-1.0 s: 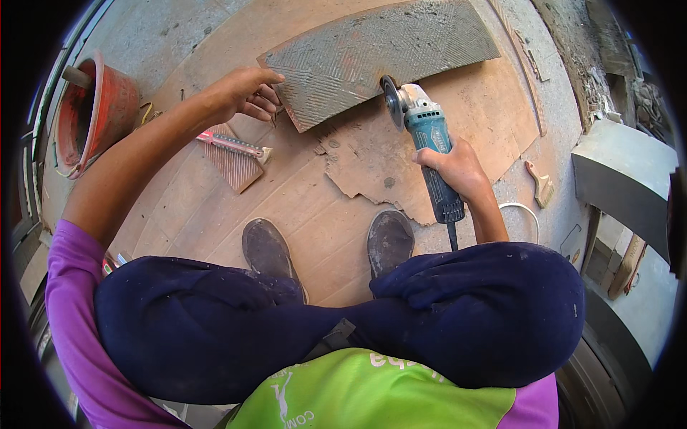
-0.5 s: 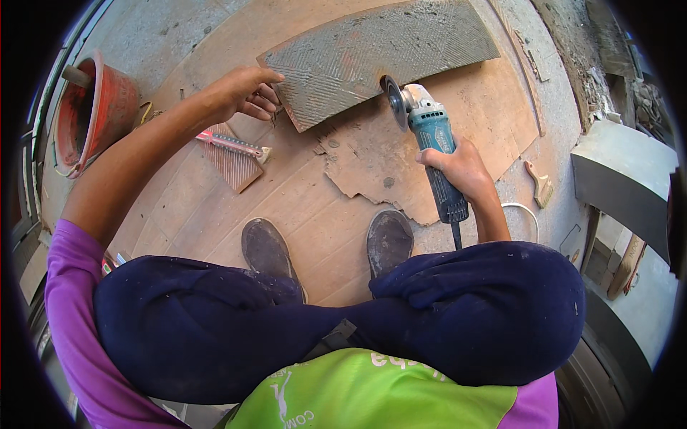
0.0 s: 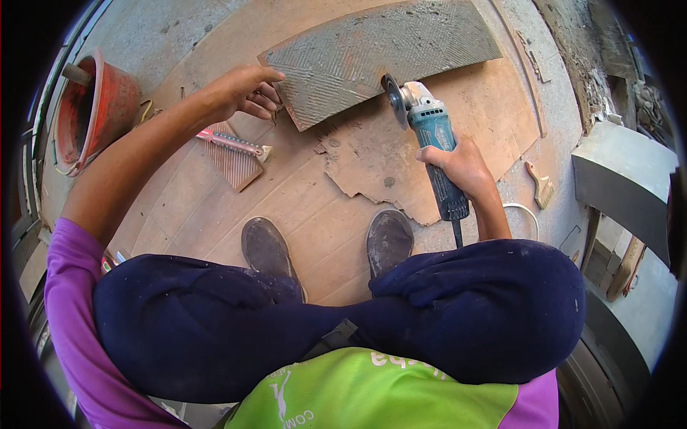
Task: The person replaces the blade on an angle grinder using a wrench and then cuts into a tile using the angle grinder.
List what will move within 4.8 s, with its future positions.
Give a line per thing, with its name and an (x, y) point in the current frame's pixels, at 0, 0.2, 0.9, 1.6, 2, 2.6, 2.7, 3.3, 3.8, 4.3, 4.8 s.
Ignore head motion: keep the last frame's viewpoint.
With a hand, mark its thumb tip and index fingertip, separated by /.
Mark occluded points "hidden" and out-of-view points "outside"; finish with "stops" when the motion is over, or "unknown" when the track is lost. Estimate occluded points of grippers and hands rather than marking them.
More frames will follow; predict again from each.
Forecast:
right hand: (426, 155)/(435, 150) (427, 155)/(437, 150) (427, 156)/(439, 150) (427, 155)/(439, 151) (429, 154)/(440, 150) (429, 157)/(441, 149) (429, 157)/(442, 149) (431, 156)/(444, 147) (433, 156)/(450, 147) (440, 158)/(454, 148) (434, 156)/(449, 148)

